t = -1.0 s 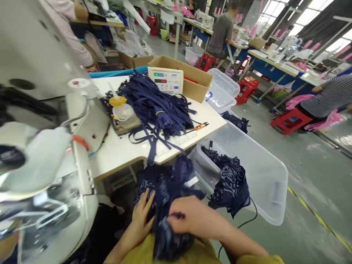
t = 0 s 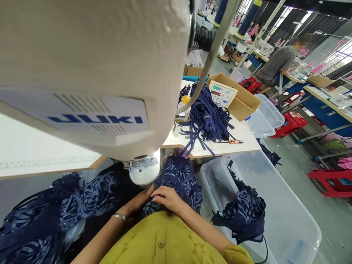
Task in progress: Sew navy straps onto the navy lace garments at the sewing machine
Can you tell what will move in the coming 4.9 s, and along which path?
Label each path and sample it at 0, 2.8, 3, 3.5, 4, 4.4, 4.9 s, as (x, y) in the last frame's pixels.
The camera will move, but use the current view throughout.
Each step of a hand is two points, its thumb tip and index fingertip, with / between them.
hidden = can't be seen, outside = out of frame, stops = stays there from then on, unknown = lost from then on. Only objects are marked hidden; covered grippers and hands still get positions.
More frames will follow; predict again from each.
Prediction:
navy lace garment: (168, 189) (158, 208) (157, 219) (152, 220) (157, 194) (156, 195) (156, 197)
right hand: (153, 199)/(152, 198) (152, 244)/(147, 202) (158, 218)/(158, 215) (154, 213)/(148, 207) (160, 165)/(164, 164) (162, 164)/(155, 158) (158, 158)/(153, 166)

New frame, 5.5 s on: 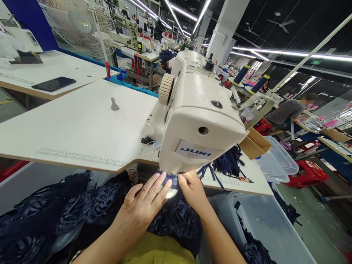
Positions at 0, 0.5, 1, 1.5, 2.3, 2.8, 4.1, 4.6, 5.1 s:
navy lace garment: (175, 210) (173, 210) (176, 210) (176, 211) (176, 217) (174, 214) (178, 204) (173, 205) (176, 211)
navy strap: hidden hidden hidden hidden hidden hidden hidden (212, 152) (204, 175)
left hand: (162, 195)/(172, 183) (165, 197)/(169, 182) (165, 196)/(172, 180) (162, 198)/(165, 188) (158, 206)/(176, 194) (153, 198)/(172, 186) (154, 199)/(173, 183) (147, 202)/(168, 190) (176, 211)/(175, 185)
right hand: (180, 175)/(176, 183) (180, 175)/(176, 182) (182, 175)/(181, 173) (192, 201)/(194, 199) (181, 179)/(181, 181) (182, 174)/(182, 176) (209, 160)/(206, 164) (210, 152)/(208, 154) (201, 186)/(197, 182)

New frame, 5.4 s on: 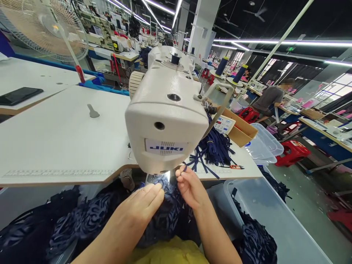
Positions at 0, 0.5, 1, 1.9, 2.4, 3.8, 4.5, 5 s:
navy lace garment: (164, 209) (163, 208) (162, 203) (167, 203) (165, 205) (165, 204) (162, 208) (168, 206)
navy strap: (185, 167) (179, 173) (176, 175) (174, 176) hidden hidden hidden hidden
left hand: (151, 202)/(164, 194) (147, 205)/(158, 196) (147, 210)/(162, 200) (151, 207)/(169, 195) (156, 202)/(167, 188) (167, 193)/(166, 180) (165, 194)/(166, 183) (166, 191)/(167, 180)
right hand: (181, 174)/(181, 172) (182, 167)/(173, 169) (170, 177)/(169, 171) (168, 177)/(169, 172) (169, 169)/(167, 173) unknown

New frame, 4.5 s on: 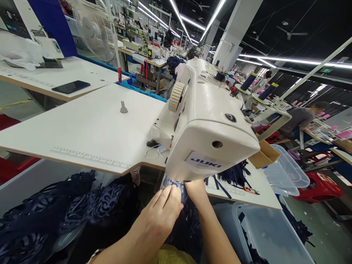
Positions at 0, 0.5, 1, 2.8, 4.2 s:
navy lace garment: (184, 219) (189, 217) (187, 214) (188, 237) (188, 237)
right hand: (182, 172)/(173, 167) (183, 171)/(175, 173) (183, 170)/(176, 162) (193, 198)/(191, 196) (178, 214)/(175, 214)

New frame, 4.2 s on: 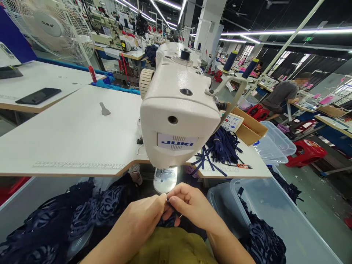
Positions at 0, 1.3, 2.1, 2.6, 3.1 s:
navy lace garment: (172, 219) (172, 219) (165, 219) (166, 218) (164, 209)
navy strap: (175, 210) (183, 199) (186, 213) (189, 208) (182, 183)
left hand: (162, 207)/(167, 208) (166, 212)/(161, 217) (165, 208)/(169, 208) (168, 205)/(170, 205) (157, 201)/(160, 190)
right hand: (171, 198)/(169, 200) (178, 200)/(178, 195) (174, 206)/(176, 204) (175, 202)/(174, 201) (172, 184)/(172, 179)

